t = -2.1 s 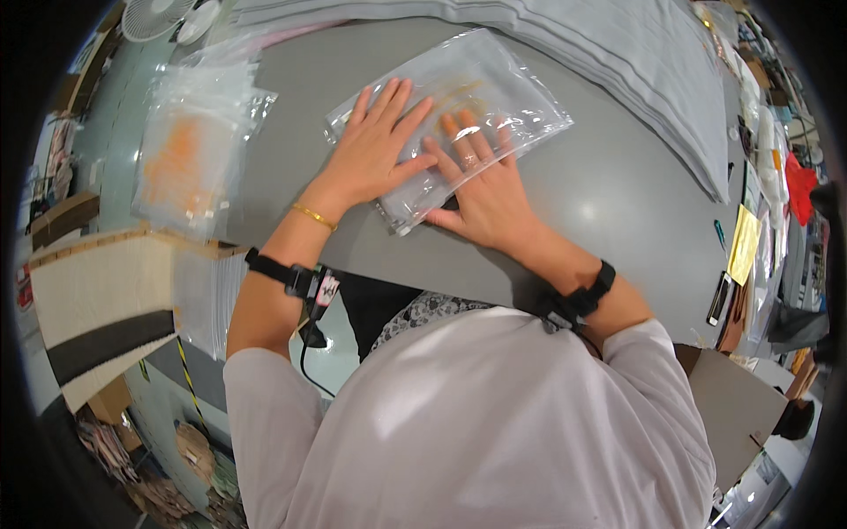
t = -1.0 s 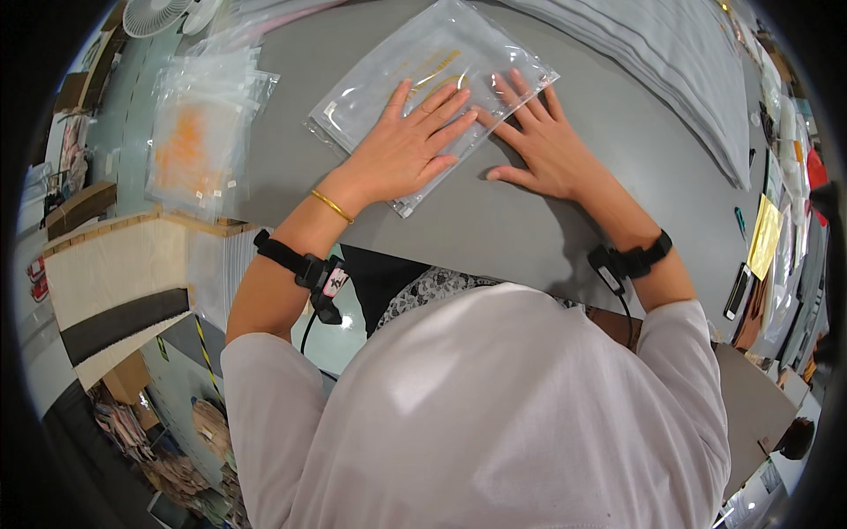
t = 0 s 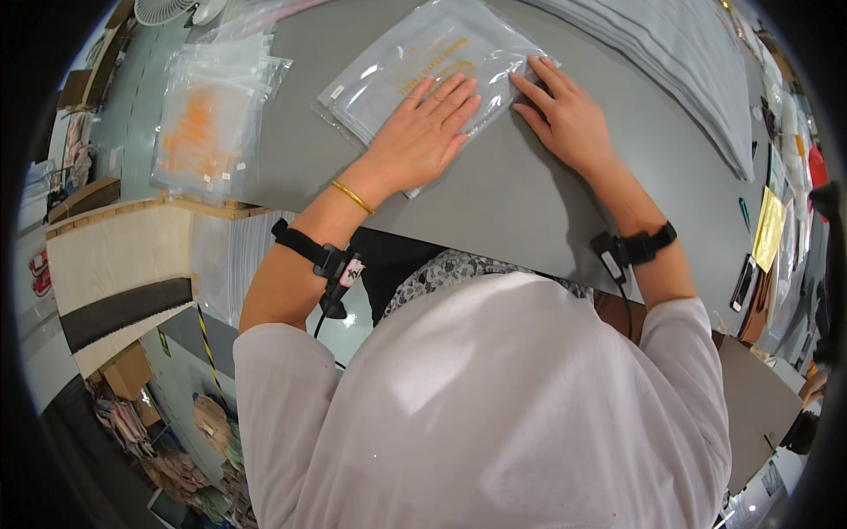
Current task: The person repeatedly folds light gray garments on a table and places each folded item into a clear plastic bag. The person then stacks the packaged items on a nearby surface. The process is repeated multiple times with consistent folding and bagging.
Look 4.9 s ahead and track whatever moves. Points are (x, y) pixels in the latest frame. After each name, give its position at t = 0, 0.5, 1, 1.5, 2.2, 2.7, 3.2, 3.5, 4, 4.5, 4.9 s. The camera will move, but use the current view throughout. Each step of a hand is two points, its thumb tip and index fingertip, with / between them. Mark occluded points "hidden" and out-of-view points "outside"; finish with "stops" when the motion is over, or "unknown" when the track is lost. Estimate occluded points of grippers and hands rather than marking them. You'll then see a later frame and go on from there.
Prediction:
clear bag packed with folded gray garment: (437, 82) (441, 77) (439, 80) (427, 87) (432, 99) (231, 338) (197, 269) (221, 242) (207, 262) stops
left hand: (461, 135)/(478, 99) (402, 188)/(408, 177) (395, 191)/(396, 187) (445, 99)/(426, 48) (325, 207)/(323, 200) (230, 355)/(228, 344) (203, 291)/(201, 289) (227, 284)/(234, 277) (169, 260)/(172, 252) outside outside
right hand: (523, 107)/(517, 81) (475, 176)/(464, 152) (528, 114)/(523, 106) (452, 82)/(431, 33) (473, 102)/(446, 59) (397, 193)/(363, 160) (409, 192)/(379, 160) (399, 201)/(374, 167) (646, 93)/(647, 88) (686, 91)/(685, 83) (746, 173)/(743, 157)

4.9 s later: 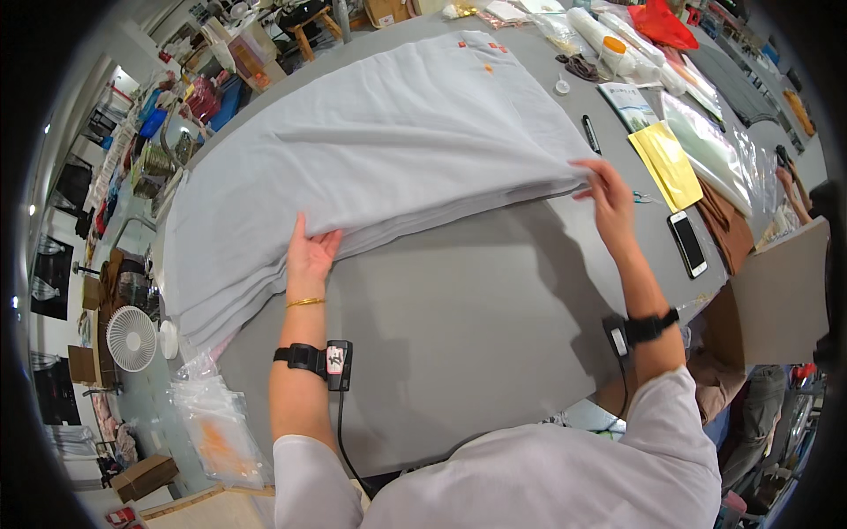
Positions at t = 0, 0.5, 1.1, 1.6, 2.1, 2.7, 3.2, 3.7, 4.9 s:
light gray garment with orange tag: (390, 139) (345, 255) (400, 251) (360, 307) (405, 323) (391, 341) (407, 364) (370, 439) (351, 424)
left hand: (304, 210)/(320, 212) (248, 353)/(255, 369) (241, 321)/(239, 321) (117, 325)/(113, 322) (446, 233)/(452, 211) (265, 259)/(273, 249) (347, 254)/(353, 244) (349, 515)/(344, 514) (345, 402)/(344, 400)
right hand: (590, 174)/(575, 165) (690, 290)/(688, 279) (652, 319)/(650, 307) (571, 253)/(572, 247) (543, 218)/(551, 212) (624, 297)/(627, 300) (663, 332)/(659, 332) (550, 265)/(532, 262) (374, 388)/(357, 396)

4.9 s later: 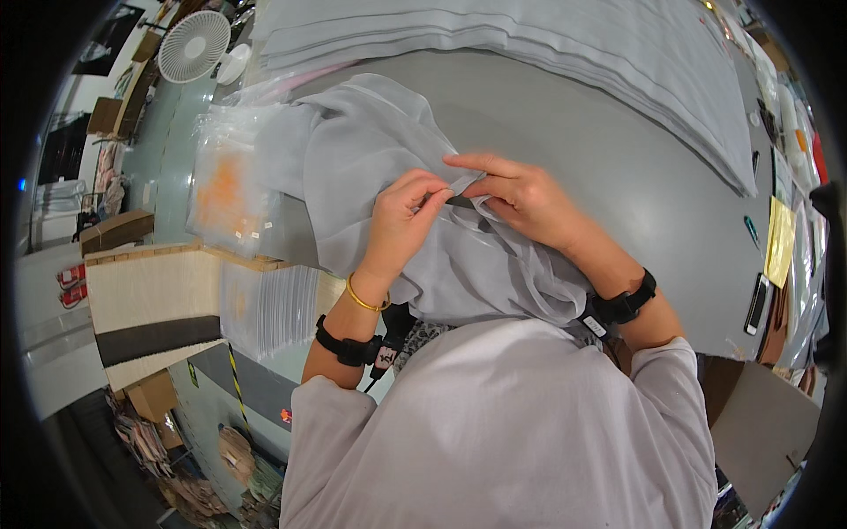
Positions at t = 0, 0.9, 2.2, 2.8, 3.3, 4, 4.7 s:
light gray garment with orange tag: (423, 225) outside (148, 65) (461, 137) (491, 127) (375, 269) (485, 81)
left hand: (444, 194)/(444, 192) (148, 180)/(148, 177) unknown

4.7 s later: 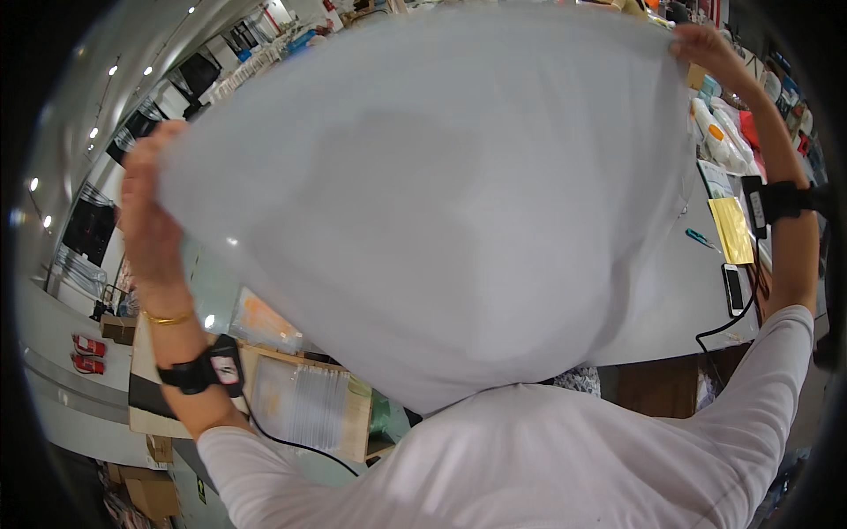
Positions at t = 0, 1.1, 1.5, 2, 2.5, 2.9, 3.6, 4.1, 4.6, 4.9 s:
light gray garment with orange tag: (437, 198) (252, 168) (463, 270) (477, 273) (496, 289) (494, 286) (493, 261) (504, 273) (494, 271) (486, 281)
left hand: (129, 158)/(163, 135) (72, 253)/(63, 262) (513, 395)/(524, 385) (518, 384)/(539, 338) (334, 391)/(340, 379) (349, 281)/(352, 277) (327, 262)/(326, 265) (426, 300)/(417, 262) (426, 266)/(433, 266) (437, 278)/(429, 263)
right hand: (679, 56)/(669, 48) (515, 35)/(507, 33) (587, 150)/(578, 147) (578, 339)/(569, 320) (626, 384)/(622, 380) (617, 272)/(619, 277) (608, 221)/(614, 227) (622, 255)/(634, 256) (448, 273)/(453, 251) (508, 291)/(516, 259)

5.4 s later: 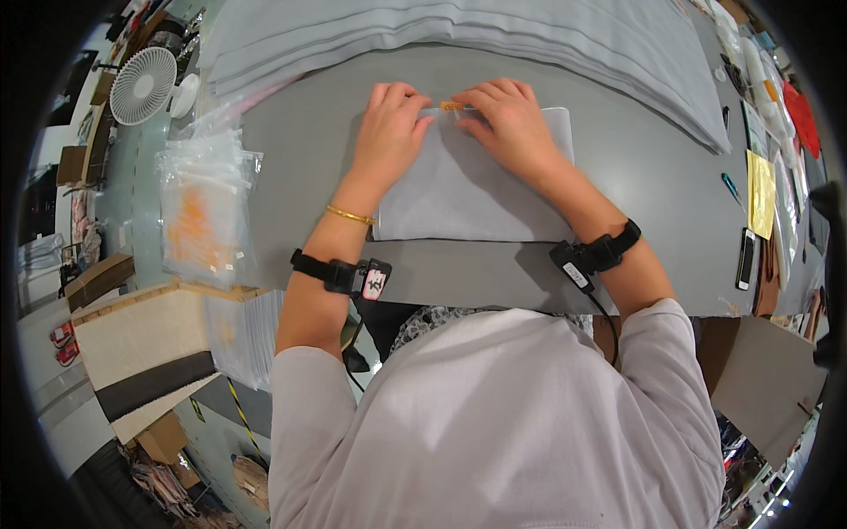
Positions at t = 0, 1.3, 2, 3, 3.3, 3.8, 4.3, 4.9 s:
light gray garment with orange tag: (470, 176) (472, 169) (476, 172) (487, 204) (490, 203) (484, 178) stops
clear plastic zip bag with gold print: (204, 231) (204, 231) (204, 231) (204, 231) (204, 231) (204, 231) (206, 222) (198, 188)
left hand: (426, 115)/(426, 102) (436, 184)/(434, 134) (446, 206)/(418, 155) (425, 179)/(419, 175) (414, 182)/(416, 171) (362, 199)/(361, 191) (219, 170)/(212, 185) (226, 152)/(224, 142)
right hand: (466, 121)/(461, 101) (512, 162)/(522, 117) (593, 193)/(578, 162) (448, 163)/(437, 151) (444, 155)/(437, 145) (467, 180)/(459, 127) (472, 179)/(464, 127) (422, 182)/(410, 147)

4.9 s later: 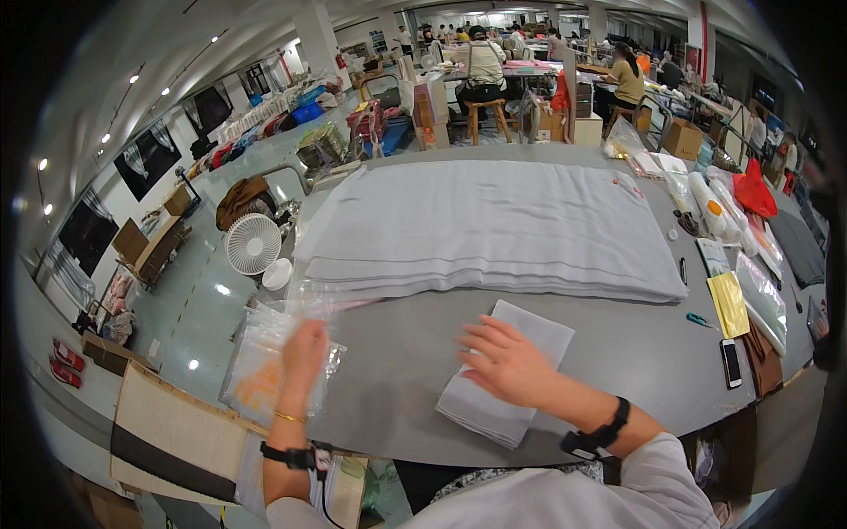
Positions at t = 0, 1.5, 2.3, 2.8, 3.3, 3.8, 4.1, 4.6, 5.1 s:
light gray garment with orange tag: (506, 374) (513, 380) (511, 395) (508, 398) (470, 366) (454, 359) (454, 361) (452, 359) (458, 365)
clear plastic zip bag with gold print: (298, 350) (448, 392) (422, 358) (448, 364) (449, 357) (451, 358) stops
left hand: (322, 335)/(321, 327) (466, 400)/(448, 368) (476, 412)/(451, 375) (466, 401)/(471, 377) (465, 438)/(476, 404) (515, 430)/(494, 394) (515, 432)/(495, 395) (501, 444)/(501, 422) (455, 378)/(455, 340)
right hand: (466, 378)/(459, 355) (494, 380)/(495, 339) (479, 422)/(476, 375) (491, 402)/(489, 380) (497, 400)/(474, 367) (475, 375)/(450, 353) (477, 387)/(453, 371) (425, 371)/(414, 342) (439, 417)/(442, 361)

